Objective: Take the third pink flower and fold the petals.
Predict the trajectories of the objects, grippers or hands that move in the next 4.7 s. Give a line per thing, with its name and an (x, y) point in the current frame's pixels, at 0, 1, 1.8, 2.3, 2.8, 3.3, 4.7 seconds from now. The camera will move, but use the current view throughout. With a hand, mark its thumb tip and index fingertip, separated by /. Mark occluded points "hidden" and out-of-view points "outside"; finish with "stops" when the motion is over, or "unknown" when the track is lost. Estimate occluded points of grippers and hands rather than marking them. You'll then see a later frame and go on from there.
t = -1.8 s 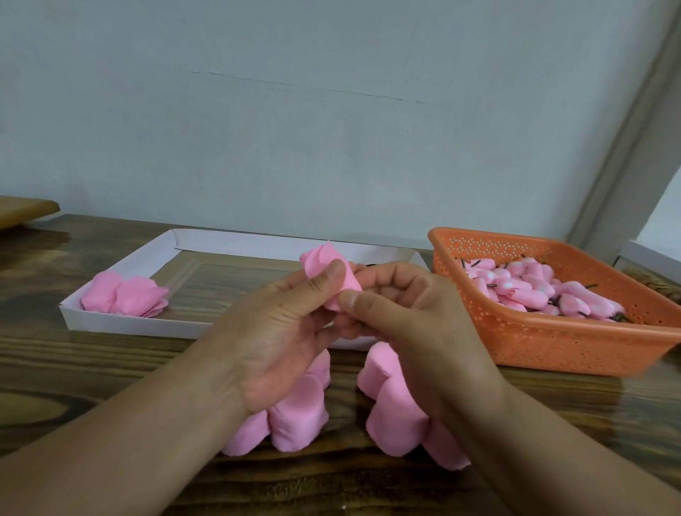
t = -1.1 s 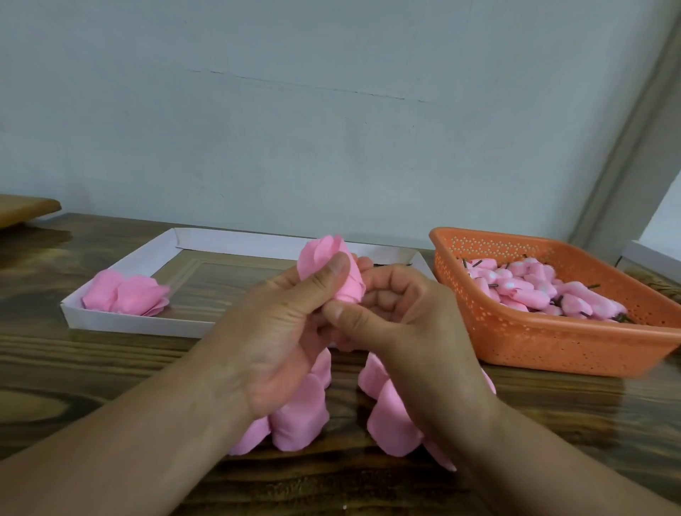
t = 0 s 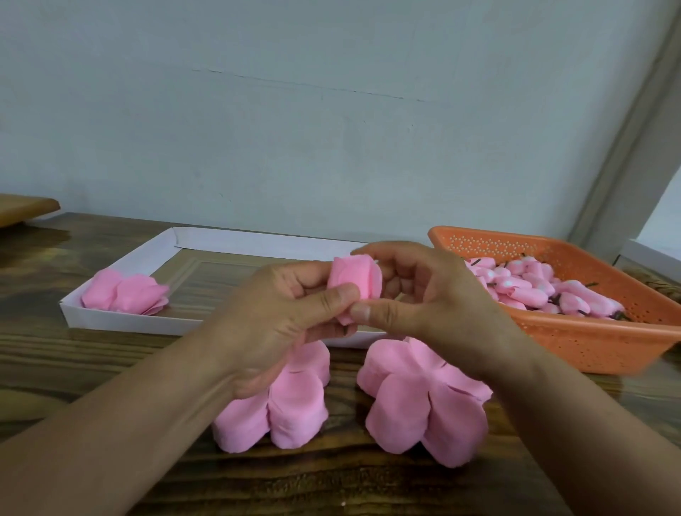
pink flower bud on a short stem: (355, 283) (351, 297) (356, 298) (354, 302) (379, 296) (379, 297) (366, 279)
pink five-lobed petal sheet: (282, 378) (282, 378) (282, 378) (282, 378) (282, 378) (265, 374) (312, 309)
left hand: (353, 301)/(377, 292) (385, 320)/(356, 272) (389, 328)/(359, 294) (384, 328)/(363, 296) (269, 330)/(283, 322) (272, 326)/(293, 322) (313, 294)/(318, 281)
right hand: (340, 313)/(341, 263) (355, 284)/(362, 293) (361, 282)/(346, 274) (359, 292)/(358, 296) (391, 282)/(387, 283) (390, 282)/(388, 285) (381, 260)/(378, 265)

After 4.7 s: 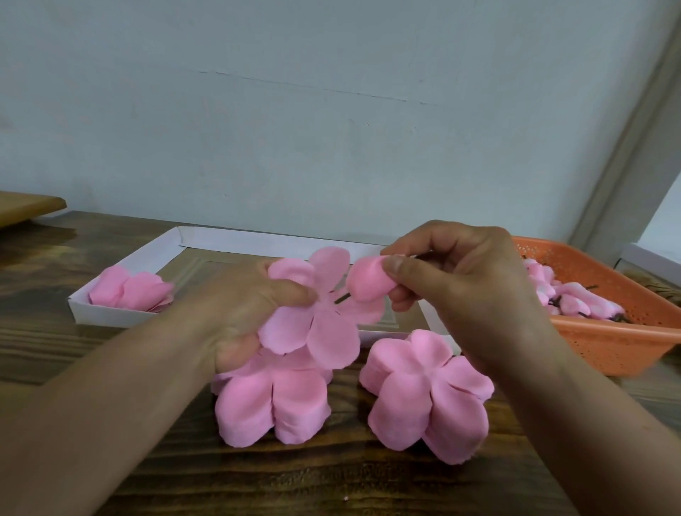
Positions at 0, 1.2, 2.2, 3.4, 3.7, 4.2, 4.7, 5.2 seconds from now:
pink flower bud on a short stem: (370, 278) (366, 287) (363, 310) (359, 312) (358, 309) (353, 316) (359, 301) (364, 318)
pink five-lobed petal sheet: (320, 305) (340, 282) (339, 318) (350, 320) (355, 319) (358, 319) (360, 303) (365, 325)
left hand: (318, 292)/(322, 280) (328, 279)/(336, 278) (349, 295)/(343, 303) (346, 313)/(363, 310) (354, 314)/(367, 304) (346, 314)/(353, 307) (335, 302)/(362, 298) (356, 287)/(375, 310)
right hand: (385, 260)/(383, 264) (378, 280)/(372, 289) (384, 314)/(347, 303) (372, 305)/(363, 309) (365, 301)/(349, 260) (355, 305)/(353, 312) (371, 291)/(372, 300) (370, 310)/(355, 312)

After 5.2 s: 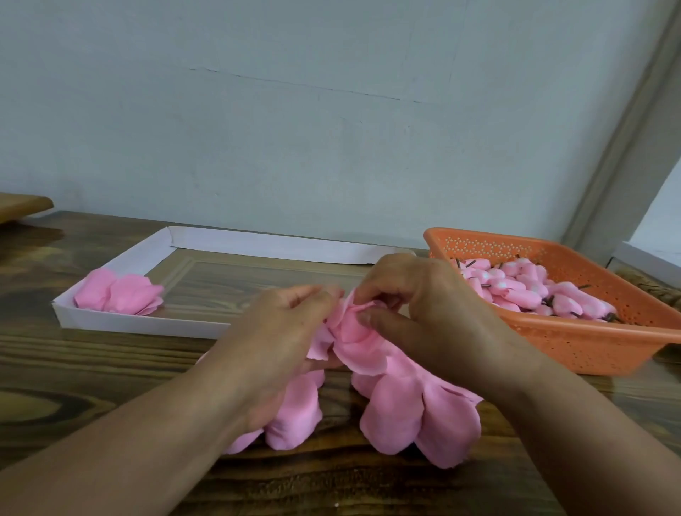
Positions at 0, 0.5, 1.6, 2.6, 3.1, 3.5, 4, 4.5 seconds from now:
pink flower bud on a short stem: (354, 321) (347, 322) (351, 313) (344, 343) (361, 327) (356, 323) (365, 330) (360, 330)
pink five-lobed petal sheet: (347, 335) (344, 329) (345, 320) (344, 359) (359, 341) (358, 341) (365, 350) (362, 348)
left hand: (346, 290)/(366, 313) (336, 292)/(361, 312) (330, 293)/(357, 306) (339, 261)/(391, 310) (365, 286)/(375, 277) (344, 295)/(355, 337) (342, 276)/(383, 326) (350, 335)/(368, 333)
right hand: (360, 312)/(345, 315) (356, 316)/(346, 320) (363, 300)/(367, 308) (338, 321)/(310, 312) (361, 308)/(354, 319) (361, 305)/(360, 309) (359, 307)/(369, 313) (379, 338)/(352, 323)

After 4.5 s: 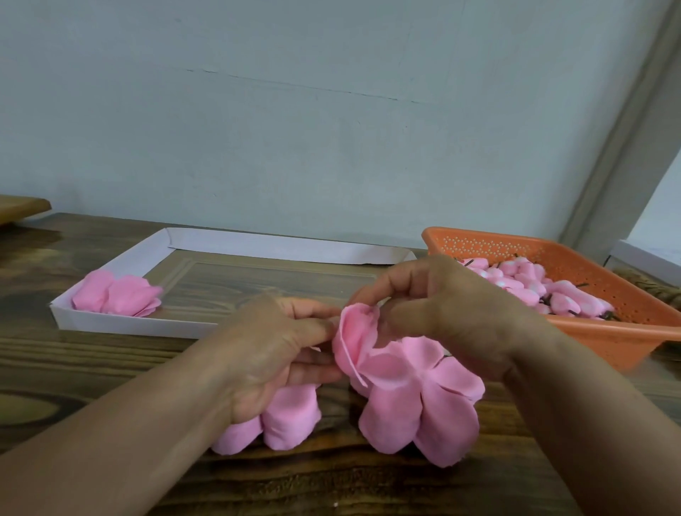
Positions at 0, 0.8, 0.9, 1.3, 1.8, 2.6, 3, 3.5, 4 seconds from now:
pink flower bud on a short stem: (359, 330) (367, 325) (368, 326) (377, 322) (384, 316) (368, 318) (364, 319) (353, 323) (348, 332)
pink five-lobed petal sheet: (361, 348) (369, 347) (371, 347) (377, 338) (382, 336) (366, 330) (359, 330) (351, 333) (345, 341)
left hand: (348, 335)/(366, 333) (356, 336)/(380, 337) (357, 337)/(376, 323) (367, 346)/(403, 301) (384, 342)/(378, 342) (355, 327)/(359, 290) (351, 332)/(355, 323) (354, 324)/(358, 323) (359, 326)/(352, 316)
right hand: (377, 337)/(350, 323) (373, 337)/(352, 315) (369, 335)/(360, 317) (383, 326)/(375, 310) (386, 319)/(383, 306) (372, 314)/(362, 312) (368, 318)/(365, 315) (364, 329)/(348, 310) (359, 331)/(332, 316)

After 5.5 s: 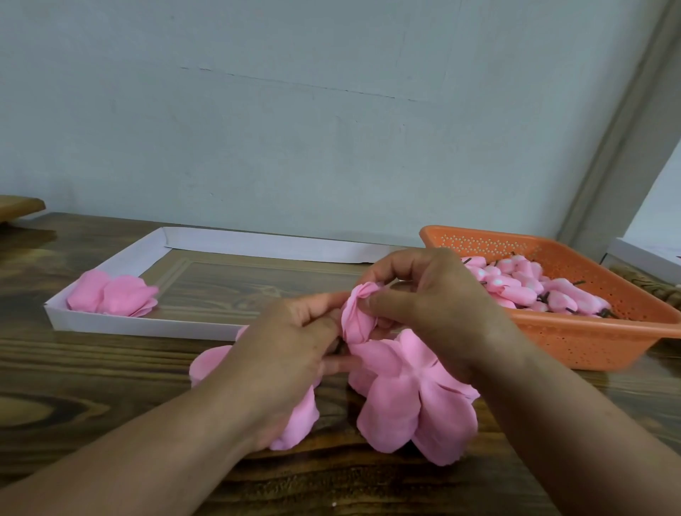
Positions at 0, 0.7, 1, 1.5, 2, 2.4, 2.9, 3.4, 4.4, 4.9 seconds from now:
left hand: (355, 311)/(383, 300) (334, 311)/(382, 299) (337, 323)/(387, 302) (366, 343)/(400, 312) (363, 320)/(393, 327) (332, 308)/(380, 320) (371, 330)/(358, 306) (349, 308)/(348, 305) (335, 296)/(346, 309) (333, 298)/(364, 291)
right hand: (357, 296)/(355, 298) (357, 299)/(360, 301) (347, 313)/(355, 298) (353, 295)/(360, 299) (345, 304)/(349, 312) (336, 321)/(344, 317) (335, 312)/(347, 310) (362, 311)/(351, 309) (351, 300)/(354, 302) (348, 295)/(357, 293)

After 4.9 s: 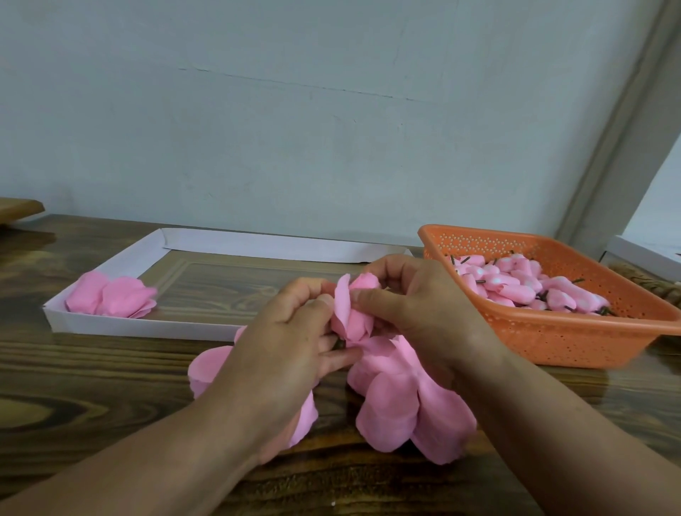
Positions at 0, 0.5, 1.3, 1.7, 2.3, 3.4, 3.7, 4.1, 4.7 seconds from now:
pink flower bud on a short stem: (358, 306) (355, 307) (351, 299) (352, 302) (352, 318) (333, 294) (335, 295) (337, 290) (336, 284)
pink five-lobed petal sheet: (351, 314) (349, 314) (351, 308) (352, 310) (357, 336) (339, 306) (341, 312) (347, 296) (343, 299)
left hand: (331, 297)/(362, 291) (333, 302)/(366, 288) (338, 299)/(360, 283) (343, 298)/(366, 283) (367, 320)/(388, 333) (340, 303)/(366, 308) (348, 307)/(368, 312) (354, 318)/(373, 302) (347, 296)/(376, 298)
right hand: (346, 294)/(355, 293) (345, 293)/(362, 287) (376, 309)/(351, 292) (349, 296)/(360, 289) (344, 294)/(354, 304) (354, 321)/(341, 320) (355, 339)/(347, 334) (352, 306)/(360, 306) (348, 317)/(350, 314)

